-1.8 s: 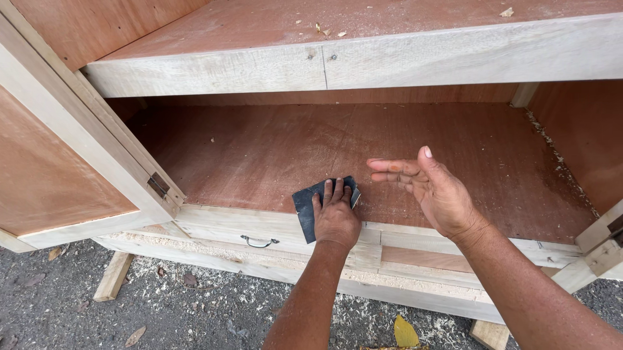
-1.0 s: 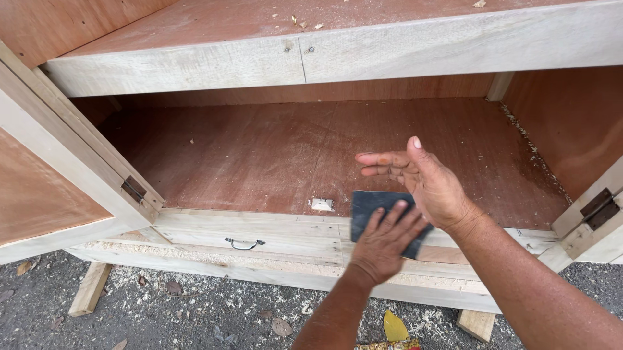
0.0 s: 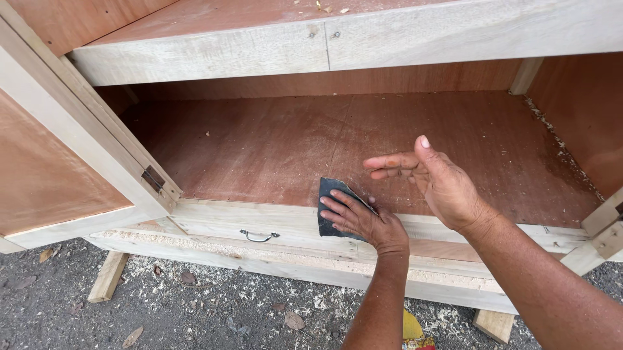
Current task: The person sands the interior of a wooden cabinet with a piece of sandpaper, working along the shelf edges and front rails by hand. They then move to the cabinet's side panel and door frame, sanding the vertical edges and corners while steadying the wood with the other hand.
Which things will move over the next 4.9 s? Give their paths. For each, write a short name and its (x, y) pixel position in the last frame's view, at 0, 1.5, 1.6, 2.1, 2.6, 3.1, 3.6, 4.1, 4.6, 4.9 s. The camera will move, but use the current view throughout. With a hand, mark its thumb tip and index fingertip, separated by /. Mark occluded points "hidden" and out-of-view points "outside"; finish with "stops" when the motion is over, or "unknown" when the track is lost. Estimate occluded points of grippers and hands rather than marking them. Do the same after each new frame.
dark gray sandpaper sheet: (344, 207) (295, 215) (305, 215) (347, 224) (346, 228) (338, 228) (376, 222) (424, 232) (460, 240) (505, 243)
left hand: (364, 191)/(325, 185) (307, 198)/(277, 203) (320, 199)/(291, 204) (362, 206)/(329, 214) (363, 206)/(325, 216) (356, 202)/(314, 213) (405, 211)/(368, 198) (438, 258)/(458, 220) (454, 259)/(497, 251) (493, 261)/(541, 256)
right hand: (425, 136)/(376, 164) (335, 151)/(301, 183) (348, 149)/(314, 180) (396, 156)/(352, 186) (426, 160)/(377, 190) (462, 183)/(408, 206) (528, 202)/(457, 210) outside/(537, 194) outside/(559, 200) outside/(570, 192)

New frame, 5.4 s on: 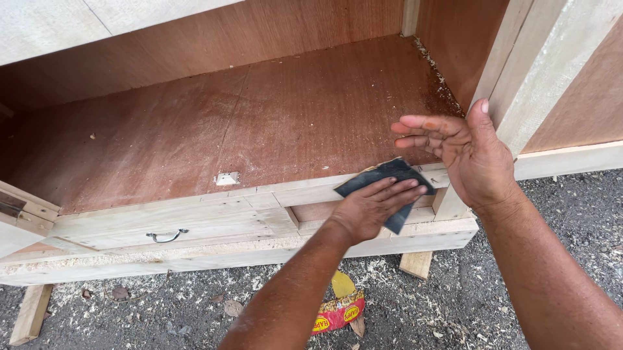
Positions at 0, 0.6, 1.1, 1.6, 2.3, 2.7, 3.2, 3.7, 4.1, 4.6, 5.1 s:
dark gray sandpaper sheet: (386, 192) (352, 196) (369, 189) (351, 194) (260, 208) (321, 198) (356, 193) (371, 186) (333, 190) (332, 191) (339, 188)
left hand: (379, 210)/(420, 195) (345, 215)/(382, 201) (368, 210)/(407, 191) (343, 217)/(379, 201) (262, 229)/(294, 211) (315, 223)/(349, 205) (348, 218)/(383, 200) (369, 215)/(404, 193) (336, 220)/(366, 196) (335, 221)/(367, 196) (343, 216)/(378, 192)
right hand: (484, 99)/(405, 123) (470, 102)/(393, 129) (426, 117)/(357, 143) (412, 116)/(352, 144) (399, 115)/(344, 141) (397, 112)/(340, 138) (415, 108)/(354, 136) (434, 104)/(370, 130) (461, 95)/(392, 108) (483, 93)/(413, 102) (498, 86)/(419, 93)

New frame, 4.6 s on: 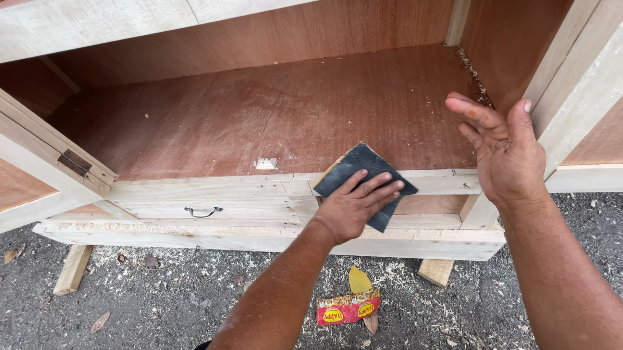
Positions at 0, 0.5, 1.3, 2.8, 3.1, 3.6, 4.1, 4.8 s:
dark gray sandpaper sheet: (365, 185) (373, 182) (407, 176) (111, 168) (67, 130) (109, 162) (88, 179) (89, 145)
left hand: (365, 213)/(399, 193) (374, 208)/(411, 190) (410, 210)/(447, 196) (3, 93)/outside outside outside outside outside
right hand: (530, 100)/(459, 104) (546, 94)/(466, 96) (500, 89)/(421, 96) (100, 163)/(115, 152) (22, 128)/(58, 132) (80, 160)/(111, 163) (63, 166)/(94, 164) (55, 143)/(92, 138)

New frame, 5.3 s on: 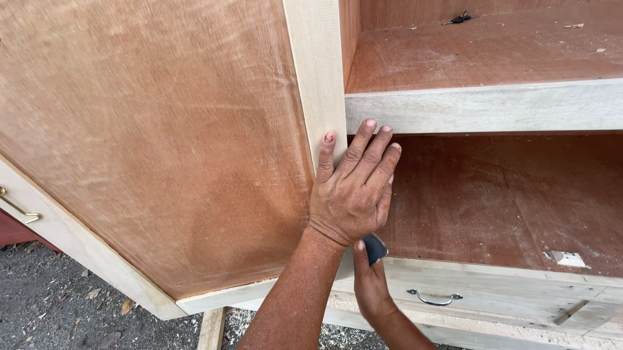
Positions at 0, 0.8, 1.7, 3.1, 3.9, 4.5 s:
dark gray sandpaper sheet: (373, 249) (379, 223) (430, 195) (373, 203) (370, 113) (373, 195)
left hand: (389, 175)/(394, 146) (379, 184)/(388, 152) (393, 178)/(400, 153) (369, 153)/(358, 95) (341, 131)/(329, 74) (338, 129)/(333, 79)
right hand: (360, 236)/(359, 227) (358, 216)/(356, 205) (427, 237)/(421, 214) (364, 198)/(338, 194) (380, 125)/(339, 134) (370, 178)/(337, 184)

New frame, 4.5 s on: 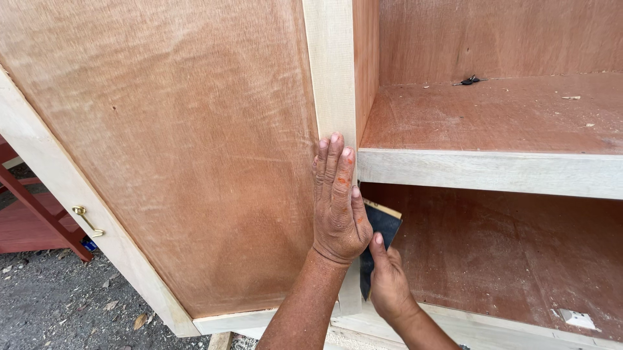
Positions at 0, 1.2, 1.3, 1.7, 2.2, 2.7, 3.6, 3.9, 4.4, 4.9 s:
dark gray sandpaper sheet: (379, 238) (383, 226) (383, 211) (379, 212) (385, 224) (384, 193) (373, 265) (375, 235) (360, 266) (357, 283)
left hand: (350, 185)/(348, 148) (354, 187)/(356, 151) (354, 188)/(356, 151) (361, 190)/(355, 154) (358, 187)/(359, 152) (357, 186)/(358, 150) (356, 186)/(358, 152) (357, 187)/(359, 152) (352, 196)/(359, 155) (349, 198)/(358, 157)
right hand: (377, 223)/(348, 225) (390, 215)/(362, 226) (392, 202)/(365, 207) (362, 208)/(360, 193) (375, 222)/(361, 215) (380, 190)/(360, 193) (368, 249)/(361, 263) (369, 248)/(353, 232) (355, 278)/(364, 241) (350, 291)/(355, 251)

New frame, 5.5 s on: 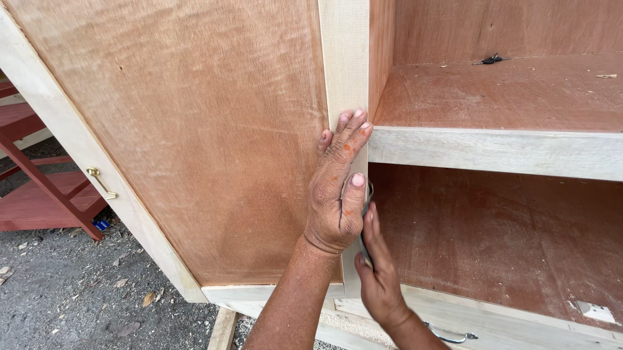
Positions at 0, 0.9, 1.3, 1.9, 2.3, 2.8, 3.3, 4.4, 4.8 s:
dark gray sandpaper sheet: (368, 224) (378, 234) (379, 231) (385, 221) (384, 212) (384, 178) (372, 159) outside outside
left hand: (356, 176)/(368, 125) (362, 169)/(375, 128) (361, 170)/(374, 128) (361, 171)/(374, 129) (360, 173)/(373, 129) (353, 171)/(348, 122) (337, 171)/(323, 116) (353, 161)/(353, 121) (359, 138)/(337, 90)
right hand: (357, 250)/(369, 209) (379, 228)/(358, 236) (378, 223)/(357, 235) (385, 200)/(361, 207) (386, 198)/(359, 204) (380, 203)/(359, 186) (368, 179)/(366, 144) (377, 53)/(362, 69) outside/(344, 12)

